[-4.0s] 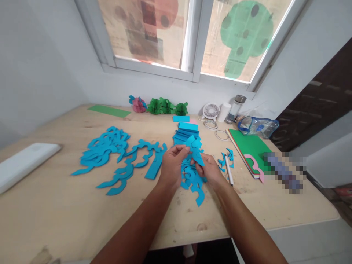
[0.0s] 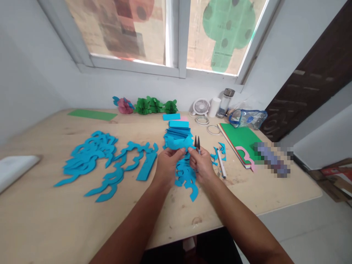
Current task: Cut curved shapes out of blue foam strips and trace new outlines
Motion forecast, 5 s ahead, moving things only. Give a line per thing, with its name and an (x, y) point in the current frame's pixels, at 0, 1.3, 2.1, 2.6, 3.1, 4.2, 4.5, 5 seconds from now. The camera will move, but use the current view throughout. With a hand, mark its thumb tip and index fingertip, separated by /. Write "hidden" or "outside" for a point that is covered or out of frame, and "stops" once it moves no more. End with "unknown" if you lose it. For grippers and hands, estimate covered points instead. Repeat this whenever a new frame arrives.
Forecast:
small black snips: (197, 144) (188, 152) (185, 153) stops
left hand: (187, 149)/(185, 147) (174, 143)/(171, 146) (180, 146)/(177, 148) (180, 145)/(176, 149) (180, 145)/(176, 148) (180, 148)/(176, 150) (181, 150)/(177, 151) (178, 148)/(175, 151)
right hand: (188, 148)/(193, 154) (188, 145)/(183, 157) (185, 147)/(184, 163) (185, 147)/(181, 162) (185, 147)/(181, 161) (183, 149)/(183, 163) stops

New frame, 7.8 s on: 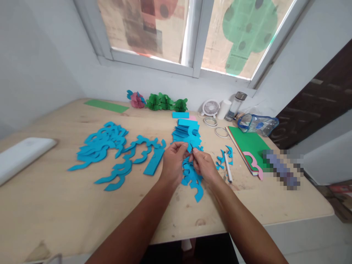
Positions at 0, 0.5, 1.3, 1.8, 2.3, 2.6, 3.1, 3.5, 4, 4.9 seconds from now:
small black snips: (193, 150) (193, 151) (193, 151) (193, 152) (194, 151) (193, 151) (194, 152) (196, 152) (197, 152) (209, 144)
left hand: (190, 144)/(186, 147) (190, 144)/(187, 147) (190, 144)/(185, 147) (190, 145)/(185, 146) (190, 145)/(187, 147) (191, 145)/(185, 148) (190, 145)/(185, 147) (191, 146)/(187, 147) (193, 147)/(188, 148) (195, 149)/(190, 150)
right hand: (194, 147)/(190, 161) (195, 147)/(192, 161) (193, 149)/(192, 162) (193, 149)/(192, 163) (195, 148)/(191, 163) (195, 149)/(190, 163) (193, 150)/(192, 164) (194, 150)/(192, 163) (195, 150)/(192, 162) (201, 146)/(200, 149)

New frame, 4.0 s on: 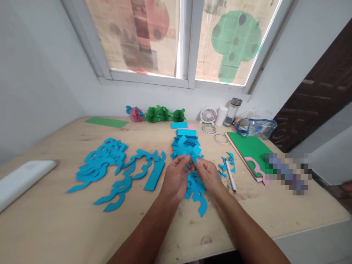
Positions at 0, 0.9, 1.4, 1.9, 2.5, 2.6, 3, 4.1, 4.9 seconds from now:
small black snips: (197, 162) (209, 153) (205, 156) (222, 148) (219, 149) (216, 150) (215, 151) (209, 154) (209, 151)
curved blue foam cutout: (189, 149) (192, 152) (191, 153) (189, 152) (131, 172) (132, 173) stops
rectangular blue foam strip: (154, 176) (154, 176) (154, 176) (154, 176) (154, 176) (158, 171) (159, 173) (194, 162) (186, 147)
left hand: (192, 158)/(187, 159) (194, 159)/(190, 160) (192, 158)/(187, 161) (191, 158)/(185, 157) (140, 174)/(140, 167) (156, 178)/(152, 177) (157, 182)/(153, 181) (194, 169)/(191, 171) (193, 155)/(186, 157)
right hand: (194, 161)/(193, 173) (200, 155)/(200, 158) (196, 161)/(199, 164) (215, 148)/(214, 150) (210, 152)/(209, 153) (208, 152)/(207, 154) unknown

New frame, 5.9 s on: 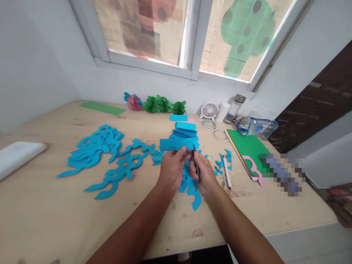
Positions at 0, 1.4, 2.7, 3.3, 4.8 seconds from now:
left hand: (189, 146)/(188, 150) (190, 148)/(188, 151) (192, 150)/(188, 154) (192, 151)/(189, 156) (191, 151)/(185, 157)

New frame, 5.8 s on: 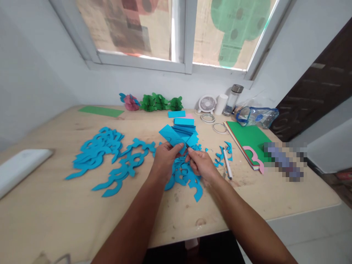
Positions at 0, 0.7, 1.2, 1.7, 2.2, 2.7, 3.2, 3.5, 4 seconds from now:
rectangular blue foam strip: (174, 138) (175, 138) (177, 139) (178, 140) (177, 141) (179, 142) (180, 142) stops

